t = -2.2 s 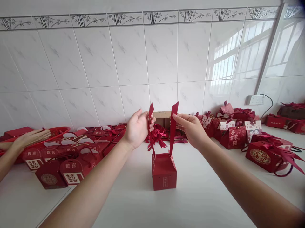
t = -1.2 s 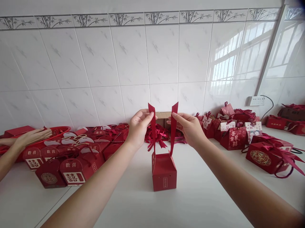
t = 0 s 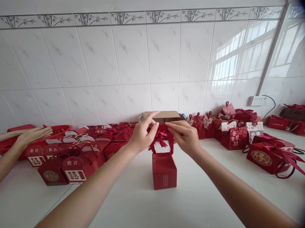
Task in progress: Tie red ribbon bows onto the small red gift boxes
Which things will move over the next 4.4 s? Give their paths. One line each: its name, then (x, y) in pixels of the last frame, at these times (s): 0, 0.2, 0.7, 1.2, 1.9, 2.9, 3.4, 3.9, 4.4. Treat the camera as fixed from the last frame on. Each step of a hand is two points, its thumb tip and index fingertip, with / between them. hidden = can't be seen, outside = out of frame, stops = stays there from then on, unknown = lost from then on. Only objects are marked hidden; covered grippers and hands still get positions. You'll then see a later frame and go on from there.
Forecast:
red satin ribbon: (164, 129) (164, 138) (165, 159) (165, 159) (166, 159) (169, 160) (174, 152) (169, 154) (166, 155)
left hand: (159, 125)/(162, 113) (145, 130)/(146, 119) (136, 163)/(140, 160) (162, 162)/(164, 158) (162, 162)/(164, 157) (162, 163)/(156, 166) (174, 155)/(167, 146) (165, 151)/(162, 146) (161, 158)/(157, 165)
right hand: (172, 128)/(165, 126) (187, 132)/(188, 140) (198, 156)/(199, 153) (172, 158)/(166, 158) (170, 168)/(165, 155) (180, 157)/(187, 166) (179, 148)/(174, 154) (167, 154)/(167, 159) (167, 154)/(165, 158)

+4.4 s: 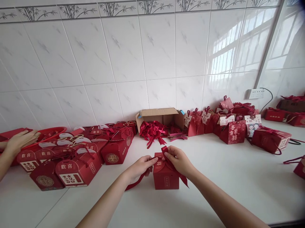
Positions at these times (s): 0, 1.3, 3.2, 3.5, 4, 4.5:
small red gift box with double-happiness label: (166, 173) (166, 174) (164, 179) (164, 180) (166, 181) (166, 181)
red satin ribbon: (164, 154) (165, 153) (164, 156) (164, 159) (165, 160) (165, 161)
left hand: (159, 157)/(156, 164) (163, 152)/(159, 155) (165, 159)/(163, 157) (164, 160)/(164, 160) stops

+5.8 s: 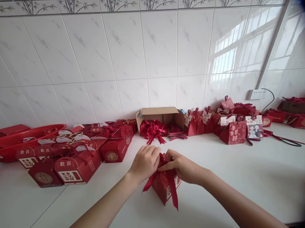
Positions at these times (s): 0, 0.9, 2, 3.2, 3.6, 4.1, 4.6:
left hand: (156, 154)/(159, 155) (154, 157)/(160, 156) (169, 157)/(164, 161) (168, 163)/(160, 162) (167, 158)/(157, 160) (169, 164)/(158, 164) (168, 164)/(159, 164)
right hand: (171, 166)/(158, 173) (169, 167)/(159, 175) (172, 163)/(162, 172) (173, 155)/(177, 162) stops

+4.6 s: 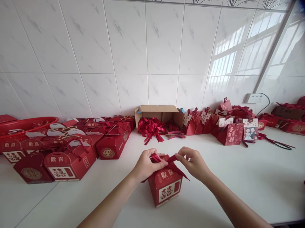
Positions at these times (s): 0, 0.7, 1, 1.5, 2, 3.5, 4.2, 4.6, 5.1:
small red gift box with double-happiness label: (165, 184) (162, 179) (161, 174) (159, 181) (204, 128) stops
red satin ribbon: (167, 160) (159, 165) stops
small red gift box with gold lettering: hidden (97, 162) (97, 162) (97, 162) (97, 162) (159, 173) (160, 170) stops
short dark red ribbon strip: hidden hidden hidden hidden hidden hidden (149, 139) (160, 139) (166, 142)
left hand: (168, 164)/(158, 163) (140, 153)/(145, 157) (142, 155)/(148, 158) (142, 162)/(148, 159) (141, 162)/(145, 155) (155, 183)/(149, 157) (149, 142)/(148, 143) (153, 139)/(153, 142) (159, 142)/(158, 143)
right hand: (175, 154)/(178, 163) (169, 195)/(181, 157) (159, 198)/(178, 156) (160, 204)/(184, 166) (201, 164)/(224, 154) (201, 190)/(197, 175) (199, 189)/(198, 175) (185, 160)/(183, 156) (174, 138)/(176, 140)

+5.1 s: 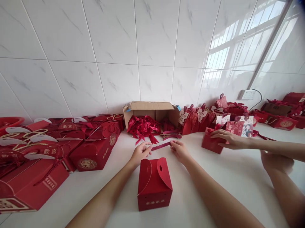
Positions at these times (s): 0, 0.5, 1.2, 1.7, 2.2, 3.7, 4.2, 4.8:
small red gift box with gold lettering: (155, 184) (155, 184) (155, 184) (155, 184) (155, 184) (155, 184) (171, 208) (164, 194)
red satin ribbon: hidden (140, 140) (114, 193) (124, 221) hidden (168, 154) (265, 143) (180, 193)
short dark red ribbon strip: (161, 146) (174, 139) (178, 142) stops
left hand: (152, 146)/(152, 146) (141, 149)/(143, 148) outside unknown
right hand: (170, 140)/(172, 142) (178, 142)/(182, 135) (197, 154)/(196, 145) unknown

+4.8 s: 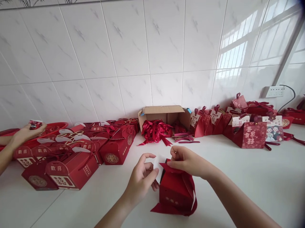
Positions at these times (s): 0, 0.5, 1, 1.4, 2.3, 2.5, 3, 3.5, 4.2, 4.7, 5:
red satin ribbon: (187, 181) (186, 180) (160, 166) (172, 172) (172, 175) (174, 173) (174, 173) (177, 168) (191, 164) (189, 142) (189, 143)
left hand: (159, 167)/(155, 159) (158, 163)/(159, 163) (129, 166)/(129, 168) (160, 173)/(159, 167) (159, 173)/(156, 182) (149, 169)/(146, 168) (155, 185)/(154, 170) (138, 154)/(138, 152) (148, 140)/(149, 135) (155, 117)/(158, 113) (158, 112)/(163, 114)
right hand: (168, 164)/(178, 160) (165, 162)/(174, 160) (188, 163)/(193, 163) (188, 180)/(194, 186) (190, 169)/(201, 181) (200, 175)/(201, 175) (196, 181)/(191, 186) (214, 152)/(205, 150) (209, 130)/(200, 127) (192, 114)/(183, 118) (191, 114)/(183, 118)

